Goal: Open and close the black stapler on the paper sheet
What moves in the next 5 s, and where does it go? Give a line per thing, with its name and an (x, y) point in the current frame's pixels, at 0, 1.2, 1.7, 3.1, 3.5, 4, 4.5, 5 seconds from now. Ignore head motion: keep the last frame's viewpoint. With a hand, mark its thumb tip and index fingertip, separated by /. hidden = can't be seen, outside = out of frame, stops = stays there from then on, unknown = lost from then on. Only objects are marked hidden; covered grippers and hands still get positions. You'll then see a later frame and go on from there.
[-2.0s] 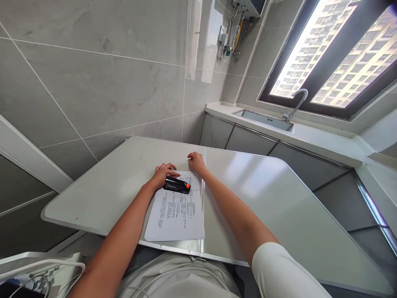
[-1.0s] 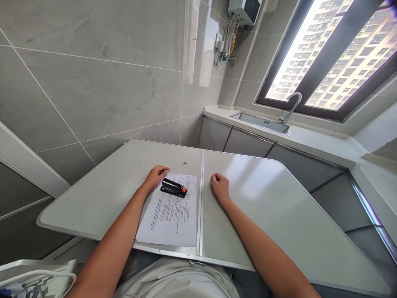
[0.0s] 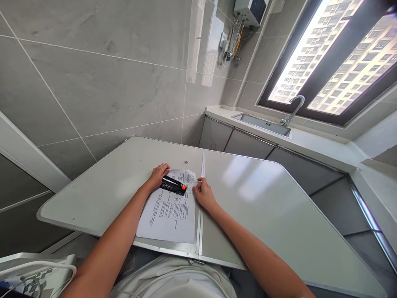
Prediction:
black stapler with orange button: (174, 185) (174, 185) (174, 185) (201, 184) (202, 181) (199, 180) (206, 185) (209, 186)
printed white paper sheet: (170, 208) (186, 208) (200, 211) stops
left hand: (169, 170)/(170, 172) (168, 169)/(171, 168) (182, 182)/(188, 181) (190, 189)/(190, 186) (188, 181)/(188, 173) (180, 169)/(186, 174) (178, 169)/(181, 167) (185, 172)/(189, 168)
right hand: (194, 188)/(195, 183) (206, 188)/(203, 190) (215, 187)/(213, 190) (211, 181)/(210, 183) (202, 185)/(200, 179) (199, 189)/(190, 187) (204, 188)/(203, 182) (184, 179)/(182, 178)

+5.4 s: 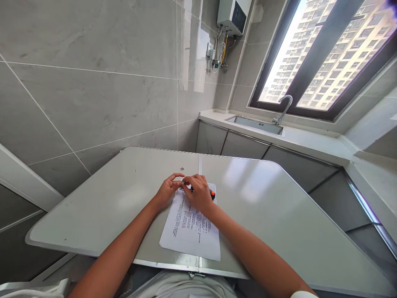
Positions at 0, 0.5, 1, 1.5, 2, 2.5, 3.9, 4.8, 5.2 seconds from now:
black stapler with orange button: (210, 195) (210, 195) (210, 195) (210, 195) (210, 195) (210, 195) (203, 195) (229, 196) (221, 196)
printed white paper sheet: (192, 222) (192, 222) (192, 222) (192, 222) (192, 222) (192, 222) (192, 222) (192, 222) (197, 210)
small strip of staples: (182, 169) (182, 169) (182, 169) (181, 170) (172, 172) hidden hidden hidden hidden
small strip of staples: (184, 182) (218, 171) stops
left hand: (180, 181)/(183, 176) (185, 200)/(186, 187) (186, 199)/(187, 187) (176, 180)/(177, 179) (172, 174)/(174, 173) (179, 179)/(181, 178) (189, 192)/(189, 192) (190, 204)/(194, 192) (201, 217)/(210, 205)
right hand: (188, 182)/(185, 182) (219, 172)/(219, 169) (199, 168)/(194, 166) (182, 172)/(180, 170) (174, 175)/(170, 172) (202, 176)/(199, 178) (205, 197)/(203, 190) (231, 200)/(227, 193) (220, 198)/(211, 191)

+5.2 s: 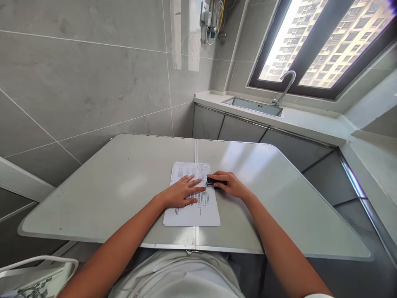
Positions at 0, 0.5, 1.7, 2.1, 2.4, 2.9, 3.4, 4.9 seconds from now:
black stapler with orange button: (216, 181) (210, 182) (210, 181) (223, 170) (189, 180) (219, 183) (221, 185) (196, 191)
printed white paper sheet: (192, 196) (192, 198) (192, 198) (192, 198) (190, 199) (223, 201) (222, 201) (199, 212)
left hand: (197, 202)/(205, 190) (198, 206)/(207, 191) (198, 205)/(206, 188) (198, 203)/(204, 183) (160, 161)/(164, 166) (161, 161)/(166, 167) (157, 159)/(160, 167) (156, 158)/(159, 166)
right hand: (215, 183)/(206, 176) (212, 183)/(201, 178) (213, 185)/(203, 174) (227, 173)/(225, 170) (193, 185)/(195, 182) (222, 190)/(220, 184) (248, 163)/(250, 170) (198, 199)/(192, 187)

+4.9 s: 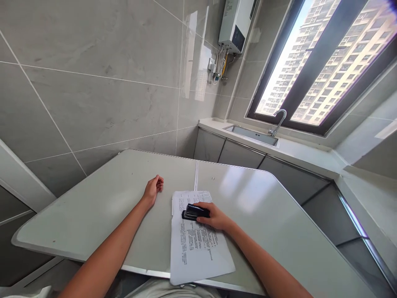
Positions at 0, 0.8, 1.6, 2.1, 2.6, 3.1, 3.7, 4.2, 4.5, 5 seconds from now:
black stapler with orange button: (196, 213) (171, 203) stops
printed white paper sheet: (197, 237) (165, 223) stops
small strip of staples: (212, 177) (213, 179) (176, 171) stops
left hand: (161, 175)/(163, 183) (163, 186)/(165, 185) (163, 186)/(165, 185) (163, 186)/(163, 183) (163, 184)/(164, 183) (162, 185)/(164, 184) (162, 185)/(165, 183) (162, 185)/(165, 184) (162, 183)/(164, 183) (159, 181)/(161, 182)
right hand: (198, 221)/(192, 208) (213, 179)/(211, 178) (180, 172)/(178, 170) (231, 187)/(230, 187) (247, 193)/(247, 196) (247, 194)/(247, 196) (247, 194)/(246, 197) (240, 192)/(240, 196) (196, 196)/(197, 194) (188, 203)/(185, 202)

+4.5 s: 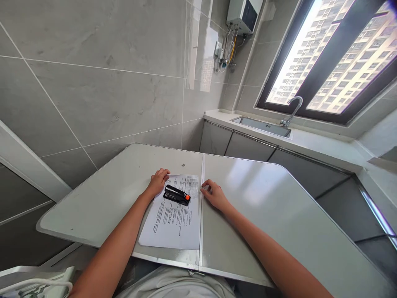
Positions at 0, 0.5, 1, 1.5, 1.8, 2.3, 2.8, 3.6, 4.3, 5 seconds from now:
black stapler with orange button: (177, 195) (177, 195) (177, 195) (177, 195) (177, 195) (202, 193) (201, 192) (202, 190) (201, 187) (205, 192)
printed white paper sheet: (172, 213) (172, 214) (180, 214) (197, 213) stops
left hand: (168, 176)/(170, 176) (166, 175)/(167, 175) (166, 175)/(167, 174) (172, 177)/(173, 179) (188, 198)/(192, 190) (190, 200)/(190, 193) (189, 196)/(188, 195) (189, 189)/(190, 181) (181, 179)/(185, 178) (185, 182)/(190, 187)
right hand: (203, 189)/(203, 187) (194, 196)/(192, 195) (202, 196)/(200, 199) (217, 199)/(215, 201) (213, 192)/(211, 192) (207, 196)/(202, 189) (207, 195)/(209, 193) (202, 193)/(201, 188) (207, 192)/(200, 187) (202, 193)/(205, 186)

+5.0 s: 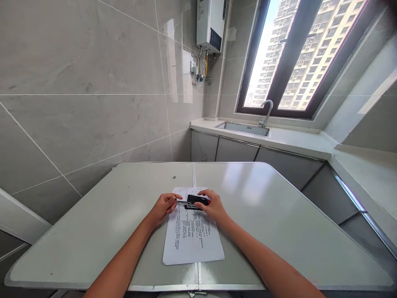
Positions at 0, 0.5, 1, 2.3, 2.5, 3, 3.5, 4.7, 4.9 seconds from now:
black stapler with orange button: (197, 202) (198, 203) (198, 203) (198, 203) (197, 205) (197, 203) (197, 203) (220, 190) (223, 197)
left hand: (175, 196)/(181, 199) (180, 220)/(187, 223) (172, 184)/(172, 184) (176, 197)/(177, 197) (175, 198)/(177, 196) (183, 204)/(184, 196) (184, 205)/(185, 202) (190, 216)/(192, 205) (190, 214)/(193, 204)
right hand: (194, 204)/(196, 197) (184, 219)/(181, 223) (221, 178)/(220, 180) (208, 195)/(210, 201) (206, 196)/(208, 202) (201, 201)/(200, 199) (202, 201)/(200, 200) (221, 191)/(221, 186) (225, 198)/(223, 193)

